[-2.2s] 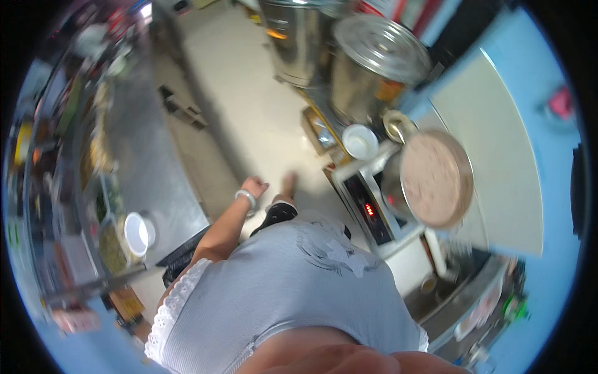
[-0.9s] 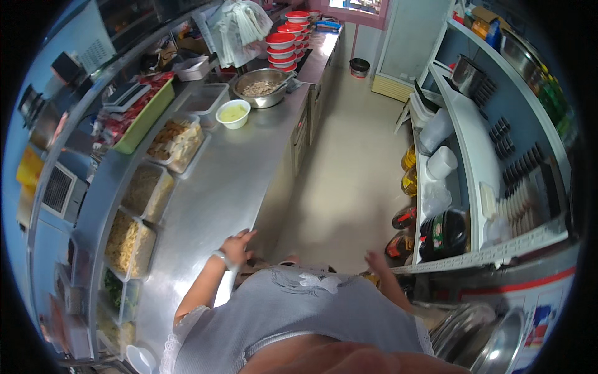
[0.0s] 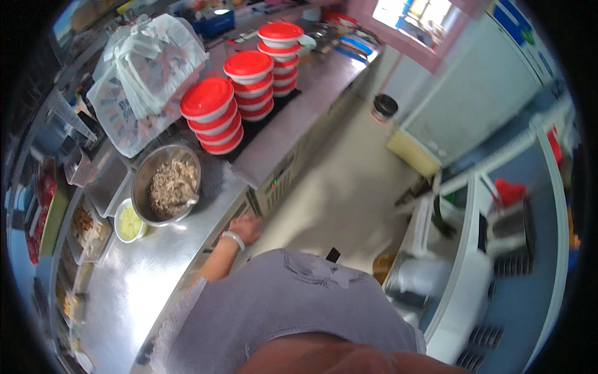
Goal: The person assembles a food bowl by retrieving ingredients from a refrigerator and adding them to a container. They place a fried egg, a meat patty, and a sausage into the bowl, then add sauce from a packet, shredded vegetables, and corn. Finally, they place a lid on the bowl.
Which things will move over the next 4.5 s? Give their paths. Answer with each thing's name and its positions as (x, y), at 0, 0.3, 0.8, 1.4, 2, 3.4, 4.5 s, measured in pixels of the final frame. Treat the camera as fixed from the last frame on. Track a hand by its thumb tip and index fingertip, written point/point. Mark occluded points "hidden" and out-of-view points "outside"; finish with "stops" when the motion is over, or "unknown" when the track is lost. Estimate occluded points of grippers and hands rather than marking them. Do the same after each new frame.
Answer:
printed paper receipt: hidden (210, 9) (210, 9) (210, 6) (224, 9) (283, 5) (288, 28)
left hand: (257, 232)/(259, 216) (268, 189)/(266, 179) (269, 150)/(263, 143) (314, 159)/(303, 155) (293, 90)/(288, 79) (285, 45)/(275, 40) (281, 20)/(270, 14)
right hand: (348, 298)/(349, 297) (389, 111)/(386, 104) (246, 7)/(239, 3) (219, 10)/(212, 9) outside (276, 5)/(269, 3) (306, 55)/(295, 56)

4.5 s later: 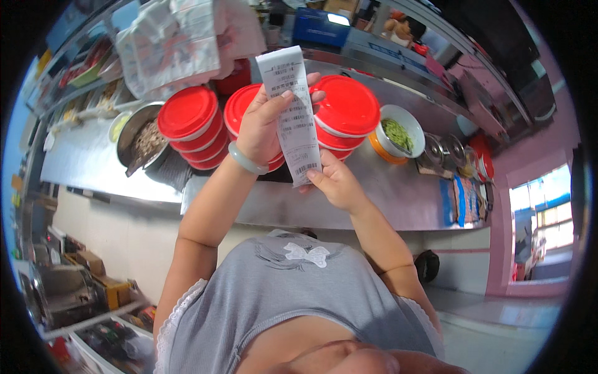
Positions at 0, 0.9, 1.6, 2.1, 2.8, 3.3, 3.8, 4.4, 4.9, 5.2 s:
printed paper receipt: (292, 116) (461, 143) (444, 64) (435, 53) (443, 65) stops
round red lid: (346, 105) (346, 105) (346, 105) (346, 105) (346, 105) (340, 105) (398, 188) (398, 194) stops
white takeaway bowl of rice and eggs: (340, 136) (340, 136) (340, 136) (340, 136) (340, 136) (336, 139) (398, 195) stops
left hand: (291, 93)/(300, 69) (458, 107)/(452, 110) (429, 150)/(414, 126) (428, 157)/(418, 137) (298, 80)/(298, 76) (296, 89)/(286, 91) (384, 187)/(374, 189) (388, 196)/(377, 183) stops
right hand: (310, 172)/(301, 158) (437, 154)/(432, 141) (422, 80)/(419, 78) (416, 61)/(412, 60) (420, 172)/(415, 163) (366, 121)/(354, 119) (413, 196)/(409, 193) (410, 203)/(413, 190) (409, 205)/(412, 192) (414, 201)/(415, 191)

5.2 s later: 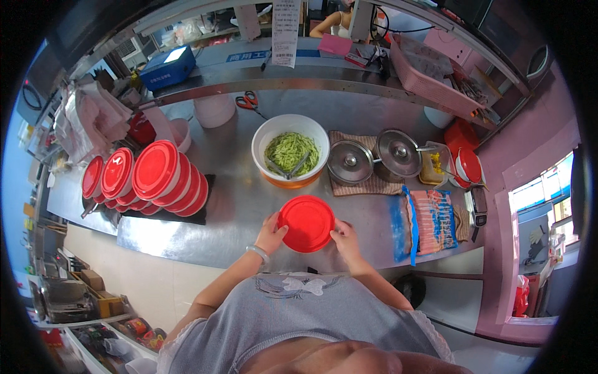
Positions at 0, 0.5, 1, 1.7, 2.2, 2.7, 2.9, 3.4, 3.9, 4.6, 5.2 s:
round red lid: (306, 223) (251, 224) (241, 223) stops
left hand: (285, 227)/(277, 213) (223, 233)/(225, 221) (221, 237)/(209, 226) (218, 258)/(202, 244) unknown
right hand: (330, 232)/(336, 218) (281, 236)/(275, 230) (352, 245)/(358, 233) (349, 250)/(356, 237) (351, 250)/(356, 239) (352, 246)/(357, 237) (350, 247)/(356, 237) (349, 246)/(355, 236) (349, 245)/(355, 235) (349, 245)/(355, 237) (346, 249)/(352, 234)

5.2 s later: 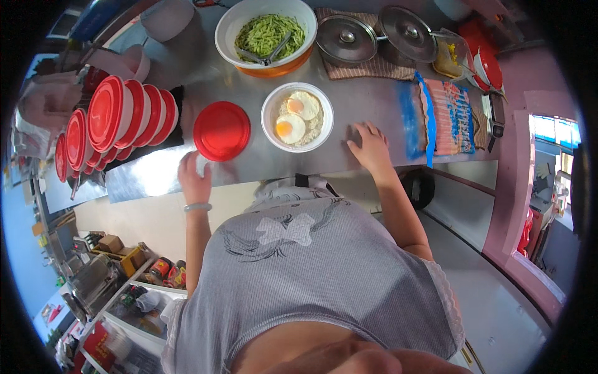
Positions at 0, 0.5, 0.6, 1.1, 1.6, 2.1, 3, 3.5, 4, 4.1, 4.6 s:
refrigerator door: hidden hidden hidden (422, 357) outside outside outside stops
dark metal tray: hidden hidden hidden hidden hidden (408, 274) (408, 274) (412, 273) (412, 270) (411, 274) (400, 291)
left hand: (208, 166)/(199, 154) (269, 123)/(272, 111) (275, 109)/(279, 98) (300, 124)/(299, 117) (399, 227)/(410, 229) (390, 241)/(396, 245) (420, 289)/(424, 289) (399, 268)/(408, 266) (408, 264)/(416, 261) (406, 269)/(412, 267) (387, 289)/(390, 292)
right hand: (351, 142)/(356, 124) (333, 146)/(338, 127) (335, 155)/(340, 136) (401, 262)/(411, 258) (453, 330)/(457, 330) outside (383, 331)/(388, 330) (391, 291)/(393, 287) (379, 294)/(381, 290) (377, 296)/(379, 291) (393, 301)/(394, 301)

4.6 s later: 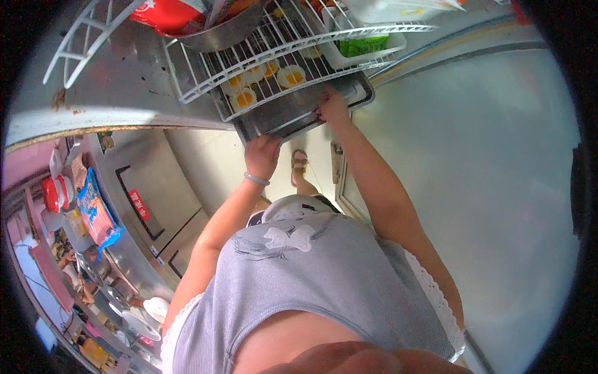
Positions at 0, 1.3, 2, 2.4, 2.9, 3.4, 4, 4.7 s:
fried egg with bright yolk: (292, 77) (295, 117) (129, 275) (154, 304) (154, 307) hidden hidden hidden
left hand: (277, 147)/(279, 141) (272, 138)/(274, 131) (204, 278)/(199, 277) (197, 307)/(192, 308) (168, 297)/(161, 298) (176, 213)/(173, 204) (220, 160)/(227, 144) (229, 150)/(238, 139)
right hand: (318, 98)/(321, 91) (310, 116)/(315, 113) (128, 252)/(123, 249) (147, 291)/(143, 289) (147, 284)/(145, 281) outside unknown

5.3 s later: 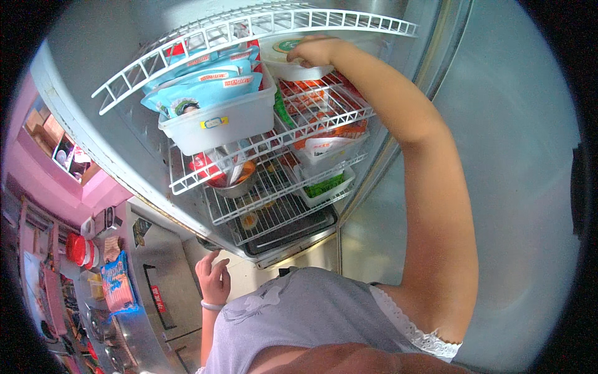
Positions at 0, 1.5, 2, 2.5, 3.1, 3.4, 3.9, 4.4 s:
pale fried egg: hidden hidden hidden hidden (353, 66) (331, 140) (152, 361) outside
plastic box lid with green label: (290, 47) (286, 45) (288, 44) (287, 41) (305, 46) (276, 56) hidden hidden
left hand: (223, 270)/(226, 263) (229, 290)/(231, 283) (274, 252)/(285, 241) (312, 78)/(313, 65) (305, 68)/(304, 61) (292, 145)/(287, 130) outside outside
right hand: (306, 64)/(290, 59) (278, 55)/(278, 47) (289, 61)/(282, 55) (292, 62)/(287, 55) (367, 68)/(358, 52) (353, 141)/(330, 108) (150, 355)/(143, 353) outside

